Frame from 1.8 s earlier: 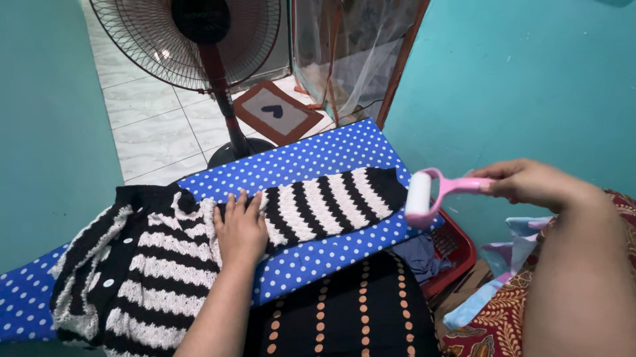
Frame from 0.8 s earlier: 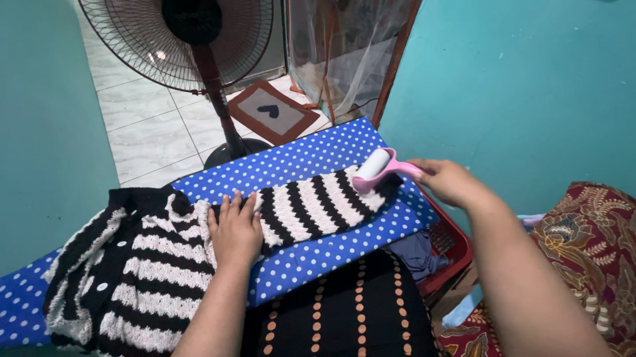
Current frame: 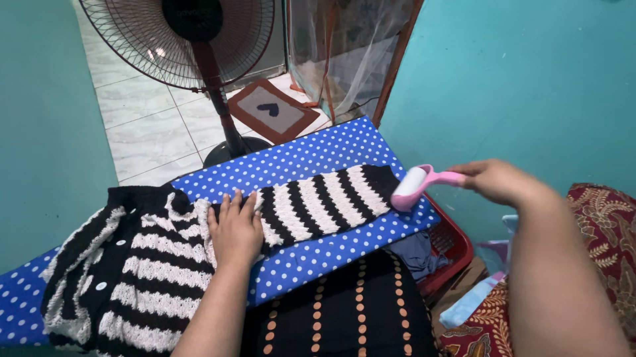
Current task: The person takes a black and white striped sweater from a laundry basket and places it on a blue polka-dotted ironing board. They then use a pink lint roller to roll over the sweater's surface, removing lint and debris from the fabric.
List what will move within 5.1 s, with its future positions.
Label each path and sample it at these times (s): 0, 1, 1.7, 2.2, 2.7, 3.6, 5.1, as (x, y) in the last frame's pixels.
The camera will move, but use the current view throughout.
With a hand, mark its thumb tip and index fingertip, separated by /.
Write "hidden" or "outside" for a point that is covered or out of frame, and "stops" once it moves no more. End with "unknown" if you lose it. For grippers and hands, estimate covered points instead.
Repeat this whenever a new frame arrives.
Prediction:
pink lint roller: (420, 184) (394, 150) (391, 163) (422, 142) (346, 199) (344, 171) (413, 123)
black and white striped sweater: (184, 250) (184, 250) (184, 250) (184, 250) (184, 250) (209, 268) (223, 242)
left hand: (256, 212)/(253, 193) (256, 212)/(252, 193) (256, 212)/(252, 193) (256, 213)/(251, 195) (258, 213)/(253, 194) (239, 321)/(212, 246) (246, 271)/(236, 263)
right hand: (456, 180)/(449, 171) (415, 163)/(416, 147) (421, 169)/(420, 155) (445, 157)/(444, 142) (377, 199)/(366, 184) (369, 189)/(375, 171) (418, 164)/(428, 155)

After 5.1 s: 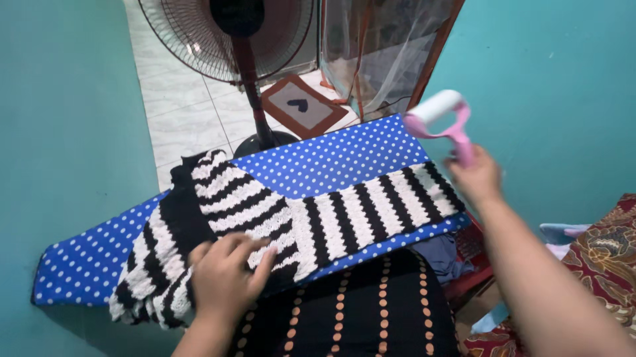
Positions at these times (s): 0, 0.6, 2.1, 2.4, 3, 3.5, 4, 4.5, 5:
pink lint roller: (443, 121) (352, 212) (324, 231) (368, 219) (379, 213) (325, 198) (324, 200) (372, 202) (393, 200)
left hand: (275, 254)/(265, 246) (286, 242)/(279, 216) (285, 242)/(278, 216) (285, 241)/(278, 214) (284, 241)/(277, 215) (283, 242)/(276, 215) (282, 242)/(276, 214) (293, 238)/(281, 203) (302, 227)/(294, 202)
right hand: (446, 163)/(457, 154) (383, 208)/(372, 195) (360, 232)/(348, 217) (405, 216)/(392, 202) (410, 205)/(403, 195) (357, 208)/(352, 192) (358, 212)/(350, 193) (410, 206)/(398, 189) (430, 198)/(416, 184)

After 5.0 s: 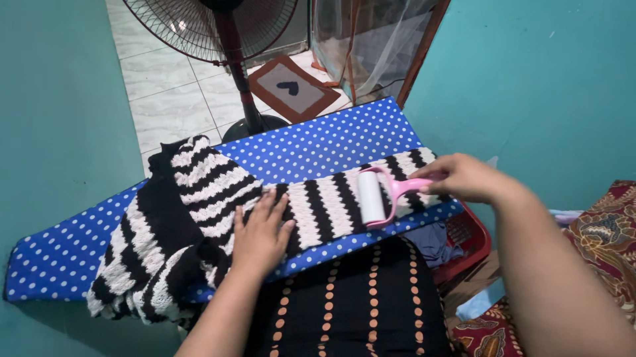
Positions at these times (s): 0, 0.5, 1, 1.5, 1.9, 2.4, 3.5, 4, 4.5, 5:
pink lint roller: (387, 193) (369, 201) (335, 207) (316, 219) (368, 197) (343, 193) (351, 196) (401, 168) (390, 185) (375, 185)
left hand: (291, 222)/(283, 196) (283, 223)/(279, 199) (281, 224)/(277, 200) (279, 225)/(276, 200) (281, 225)/(278, 200) (281, 225)/(277, 200) (293, 232)/(272, 200) (276, 231)/(265, 199) (305, 222)/(296, 193) (305, 223)/(296, 194)
right hand: (425, 192)/(411, 177) (410, 203)/(396, 186) (376, 213)/(362, 196) (358, 222)/(347, 206) (405, 192)/(396, 179) (380, 197)/(372, 181) (386, 202)/(378, 184) (446, 174)/(434, 157) (427, 188)/(414, 172) (410, 191)/(399, 175)

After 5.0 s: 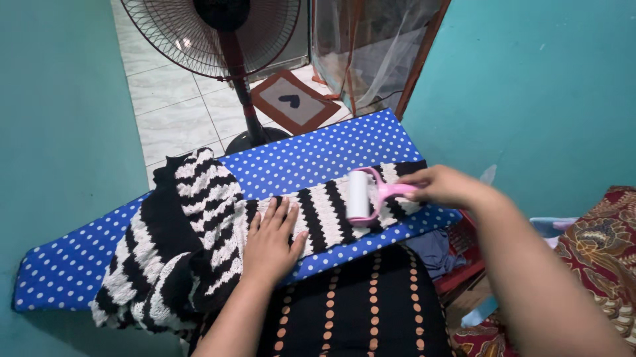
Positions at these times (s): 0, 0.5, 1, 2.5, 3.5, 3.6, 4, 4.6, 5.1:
pink lint roller: (373, 193) (380, 193) (381, 192) (417, 200) (379, 179) (365, 176) (406, 182) stops
left hand: (304, 232)/(294, 204) (300, 229)/(281, 207) (304, 234)/(295, 205) (302, 235)/(290, 207) (302, 236)/(290, 207) (301, 236)/(290, 208) (301, 235)/(289, 208) (298, 234)/(287, 206) (299, 233)/(284, 204)
right hand: (407, 198)/(396, 182) (419, 199)/(406, 185) (420, 194)/(407, 181) (457, 198)/(443, 185) (412, 186)/(407, 170) (398, 186)/(392, 169) (439, 186)/(432, 171) (440, 186)/(435, 171) (449, 190)/(439, 176)

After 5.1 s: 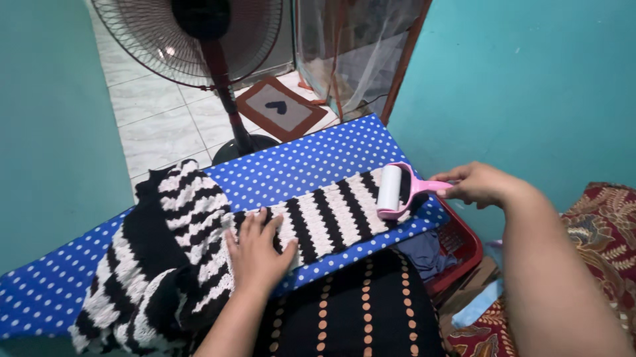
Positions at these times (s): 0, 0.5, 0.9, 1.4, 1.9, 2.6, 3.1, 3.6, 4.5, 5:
pink lint roller: (403, 189) (401, 191) (399, 193) (401, 193) (399, 193) (399, 192) (399, 193) (392, 191) stops
left hand: (294, 243)/(279, 214) (351, 182)/(346, 181) (342, 177)/(335, 166) (334, 171)/(320, 156) (343, 179)/(336, 159) (336, 175)/(329, 152) (337, 177)/(322, 151) (351, 182)/(332, 156) (357, 186)/(339, 158) (361, 191)/(339, 159)
right hand: (443, 195)/(433, 181) (440, 200)/(426, 187) (438, 201)/(426, 188) (439, 200)/(429, 186) (437, 199)/(429, 185) (437, 200)/(427, 186) (435, 200)/(427, 186) (430, 198)/(419, 191) (368, 192)/(364, 181) (366, 187)/(368, 183)

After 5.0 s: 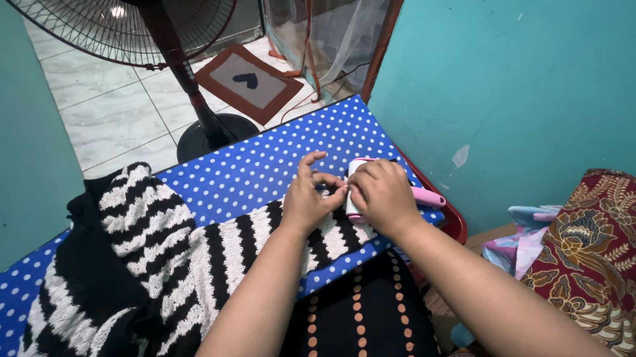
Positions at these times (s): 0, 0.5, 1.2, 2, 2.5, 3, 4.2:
pink lint roller: (380, 191) (380, 191) (400, 170) (407, 190) (391, 178) (405, 175) (375, 215)
left hand: (346, 189)/(320, 153) (329, 178)/(319, 157) (300, 212)/(295, 198) (288, 230)/(278, 196) stops
right hand: (352, 187)/(354, 182) (404, 155)/(404, 147) (436, 180)/(440, 167) (431, 181)/(432, 170) (420, 176)/(417, 163) (432, 171)/(433, 162) (402, 203)/(391, 192)

